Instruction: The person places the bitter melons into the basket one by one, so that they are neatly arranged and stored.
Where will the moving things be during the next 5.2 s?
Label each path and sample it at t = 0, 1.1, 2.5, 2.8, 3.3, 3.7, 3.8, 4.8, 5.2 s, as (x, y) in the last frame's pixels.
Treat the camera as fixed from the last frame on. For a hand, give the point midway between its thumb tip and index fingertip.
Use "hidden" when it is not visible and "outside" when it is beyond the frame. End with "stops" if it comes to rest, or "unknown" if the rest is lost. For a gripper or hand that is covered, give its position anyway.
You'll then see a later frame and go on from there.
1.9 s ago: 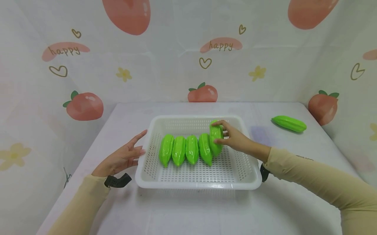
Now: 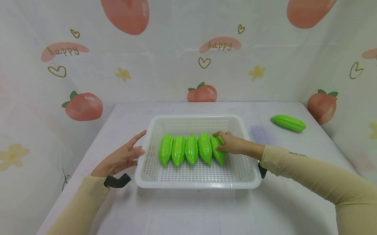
right hand: (213, 142) (213, 142) (213, 141) (213, 142) (213, 142) (213, 142) (213, 142) (212, 137) (211, 134)

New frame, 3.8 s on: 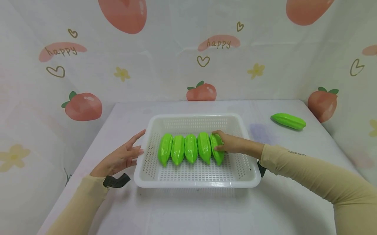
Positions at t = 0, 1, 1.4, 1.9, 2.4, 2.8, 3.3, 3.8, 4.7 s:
right hand: (212, 141) (212, 136) (210, 133) (209, 139) (224, 129) (248, 104) (270, 96) (289, 93) (299, 112)

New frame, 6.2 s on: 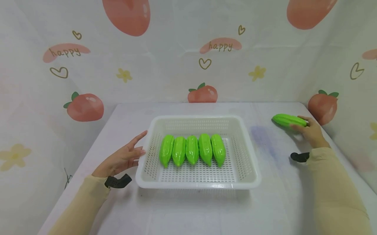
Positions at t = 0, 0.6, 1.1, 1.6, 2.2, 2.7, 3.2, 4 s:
green bitter melon: (290, 121) (288, 110) (282, 105) (269, 102) (252, 105) (241, 114) (234, 125) (236, 132)
right hand: (295, 119) (295, 109) (294, 103) (281, 95) (261, 96) (247, 104) (237, 115) (237, 121)

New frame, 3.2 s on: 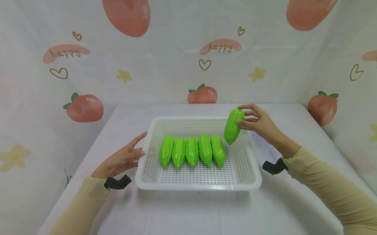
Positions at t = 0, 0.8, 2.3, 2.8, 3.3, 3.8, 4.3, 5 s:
green bitter melon: (234, 126) (236, 133) (230, 145) stops
right hand: (237, 115) (237, 122) (230, 135) (230, 135) (230, 137) (230, 139) stops

